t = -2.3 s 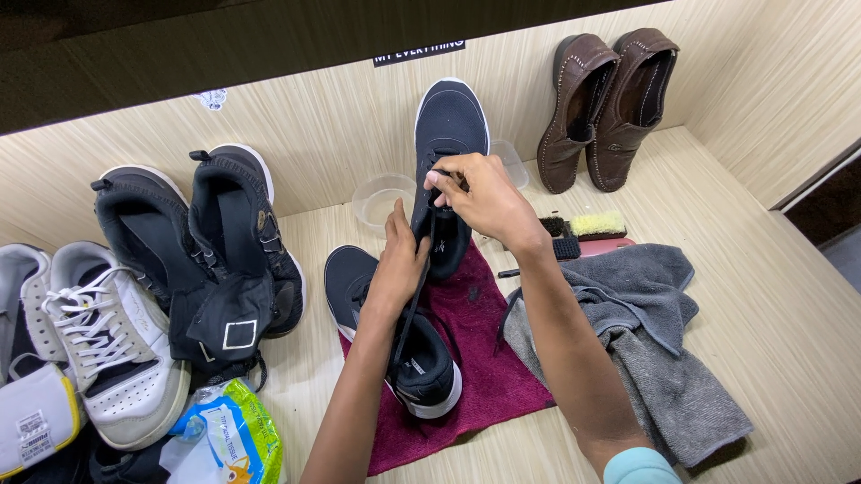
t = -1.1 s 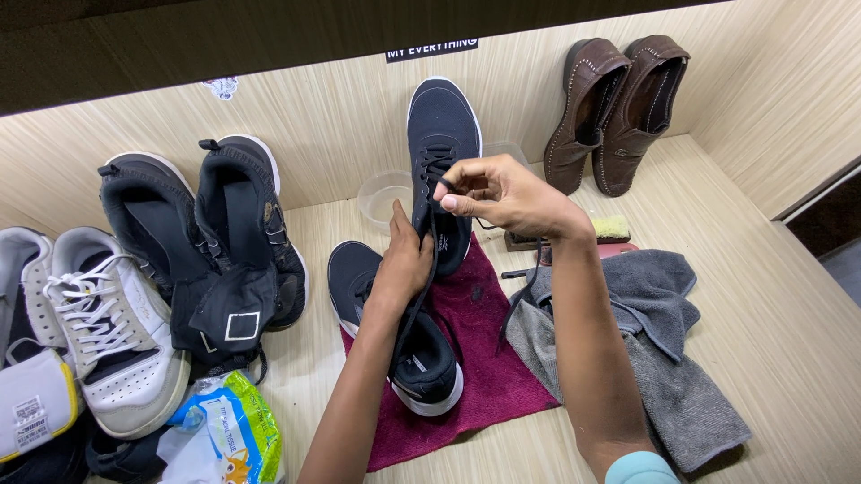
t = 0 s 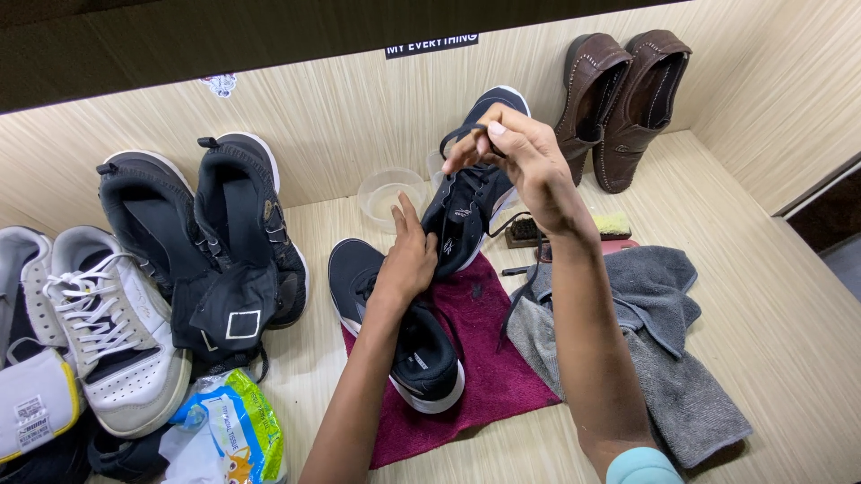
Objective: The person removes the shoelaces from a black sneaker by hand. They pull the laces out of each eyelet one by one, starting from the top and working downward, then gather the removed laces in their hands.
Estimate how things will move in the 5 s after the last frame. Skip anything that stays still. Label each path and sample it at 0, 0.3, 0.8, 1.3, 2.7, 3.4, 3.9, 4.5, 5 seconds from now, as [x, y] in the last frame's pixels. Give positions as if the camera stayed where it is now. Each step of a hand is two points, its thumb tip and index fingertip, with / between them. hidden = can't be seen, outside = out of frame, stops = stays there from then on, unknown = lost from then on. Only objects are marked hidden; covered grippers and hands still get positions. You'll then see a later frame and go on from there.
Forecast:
black sneaker with white sole: [471, 188] [470, 185] [468, 181] [472, 187] [436, 176] [445, 181] [441, 177] [436, 169] [440, 155]
black shoelace: [474, 140] [472, 181] [468, 181] [454, 170] [436, 184] [451, 163] [464, 183] [433, 169] [432, 172]
left hand: [429, 241]/[402, 194] [430, 248]/[407, 190] [433, 241]/[430, 181] [444, 230]/[462, 190] [422, 219]/[397, 165] [423, 227]/[410, 171] [420, 231]/[409, 171] [421, 226]/[406, 173] [428, 231]/[410, 170]
right hand: [490, 123]/[485, 152] [457, 157]/[466, 192] [454, 197]/[453, 181] [456, 158]/[449, 170] [440, 175]/[431, 183] [480, 130]/[473, 133] [491, 124]/[484, 137] [429, 189]/[421, 185] [422, 175]/[422, 180]

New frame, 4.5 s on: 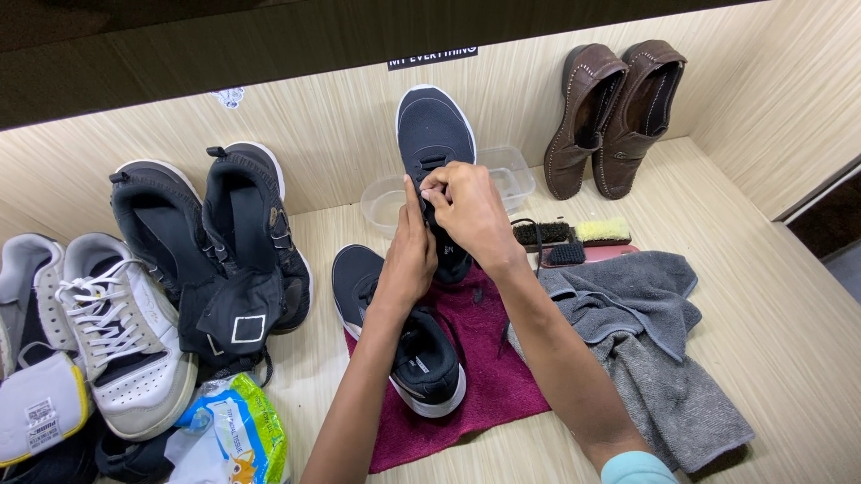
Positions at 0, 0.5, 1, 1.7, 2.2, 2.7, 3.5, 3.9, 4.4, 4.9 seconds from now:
black sneaker with white sole: [436, 175] [440, 162] [443, 178] [455, 206] stops
black shoelace: [433, 175] [432, 178] [436, 187] [440, 183] [447, 197] [435, 193] [433, 192] [449, 171] [456, 165] [467, 227]
left hand: [422, 231]/[407, 179] [429, 236]/[411, 176] [430, 228]/[429, 198] [432, 233]/[441, 212] [420, 221]/[422, 196] [419, 220]/[424, 199] [420, 222]/[427, 203] [421, 224]/[427, 204] [422, 225]/[428, 194] [420, 224]/[422, 187]
right hand: [429, 194]/[422, 191] [422, 180]/[422, 186] [424, 185]/[424, 185] [429, 180]/[430, 188] [439, 214]/[442, 202] [434, 209]/[444, 192] [431, 203]/[424, 194] [440, 151]/[430, 164] [456, 137]/[416, 156] [495, 302]/[463, 303]

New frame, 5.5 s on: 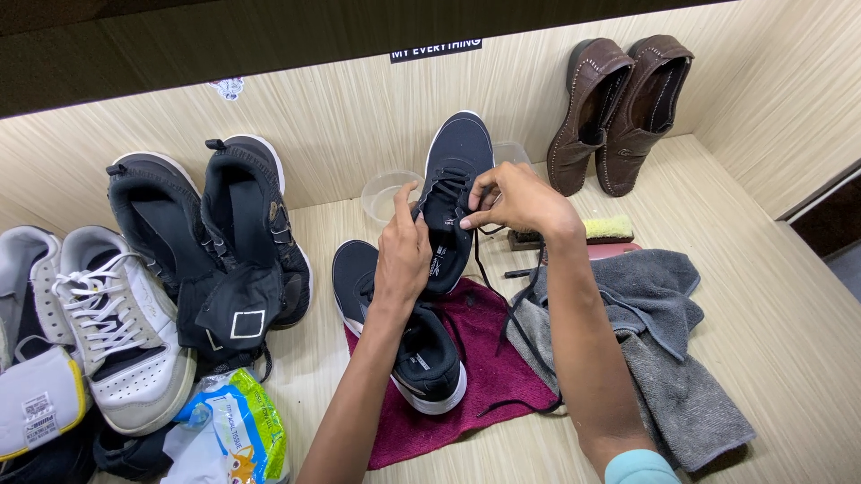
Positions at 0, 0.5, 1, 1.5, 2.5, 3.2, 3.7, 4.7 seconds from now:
black sneaker with white sole: [451, 199] [453, 192] [452, 188] [445, 188] stops
black shoelace: [468, 215] [477, 191] [488, 178] [490, 176] [461, 178] [468, 173] [463, 173] [472, 197]
left hand: [416, 220]/[417, 184] [412, 212]/[409, 204] [408, 209]/[406, 208] [403, 210]/[401, 210] [410, 210]/[407, 211] [432, 221]/[421, 206] [438, 242]/[416, 192] [424, 241]/[413, 198]
right hand: [465, 228]/[472, 212] [473, 182]/[480, 196] [496, 157]/[501, 189] [544, 164]/[544, 155] [456, 176]/[457, 191] [475, 144]/[487, 181] [473, 168]/[470, 185] [477, 216]/[465, 203]

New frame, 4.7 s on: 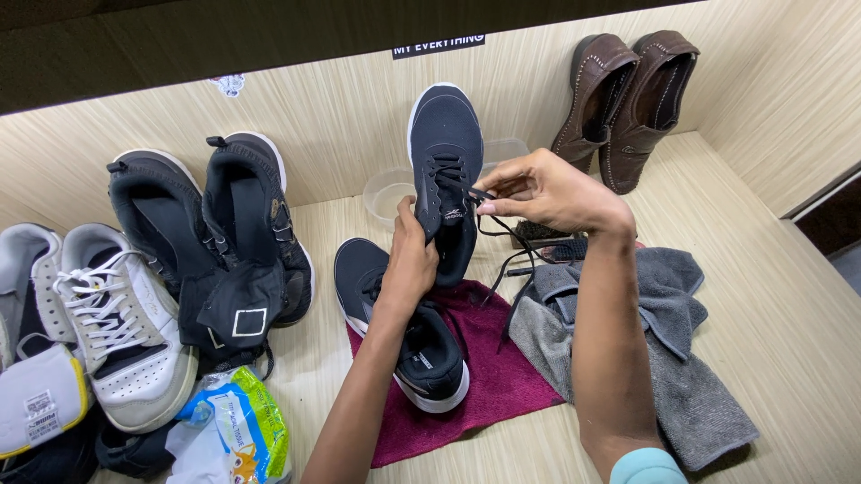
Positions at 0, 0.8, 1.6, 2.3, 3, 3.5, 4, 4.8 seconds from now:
black shoelace: [474, 194] [469, 166] [473, 175] [476, 177] [467, 188] [495, 196] [470, 189] [454, 215]
right hand: [478, 213]/[467, 200] [485, 152]/[474, 152] [485, 182]/[479, 177] [494, 177]/[505, 159] [465, 192]/[462, 187] [600, 86]/[589, 94] [482, 188]/[479, 173] [456, 251]/[449, 262]

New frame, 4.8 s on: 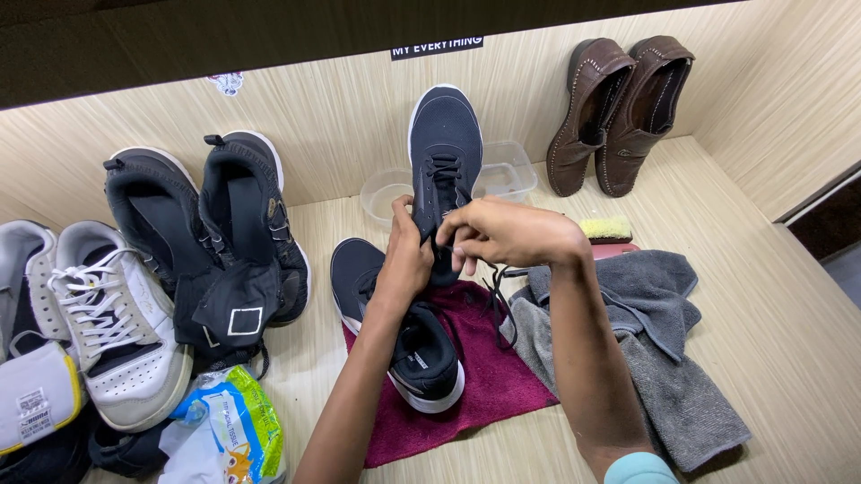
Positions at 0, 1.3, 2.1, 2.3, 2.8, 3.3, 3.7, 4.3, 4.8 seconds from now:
black shoelace: [452, 215] [462, 169] [451, 175] [453, 182] [471, 172] [445, 172] [452, 161] stops
right hand: [454, 251]/[447, 262] [462, 147]/[464, 164] [454, 180]/[444, 181] [455, 187]/[437, 193] [480, 174]/[478, 196] [438, 182]/[437, 180] [448, 145]/[444, 155] [439, 147]/[441, 161] [444, 151]/[445, 156]

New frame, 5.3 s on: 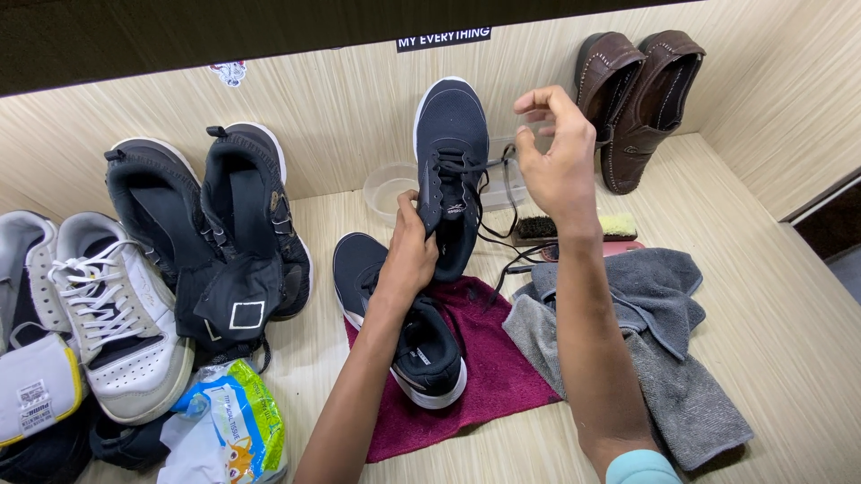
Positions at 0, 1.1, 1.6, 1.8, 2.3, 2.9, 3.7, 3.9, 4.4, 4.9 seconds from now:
black shoelace: [482, 167] [504, 256] [460, 171] [462, 168] [480, 164] [488, 161] [495, 143] [495, 141] [501, 142] [508, 163]
right hand: [526, 131]/[516, 111] [517, 257]/[500, 257] [460, 177]/[458, 167] [466, 172]/[463, 168] [483, 139]/[488, 181] [491, 168]/[499, 169] [512, 113]/[510, 107] [518, 107]/[509, 140] [493, 115]/[527, 76] [609, 130]/[618, 118]

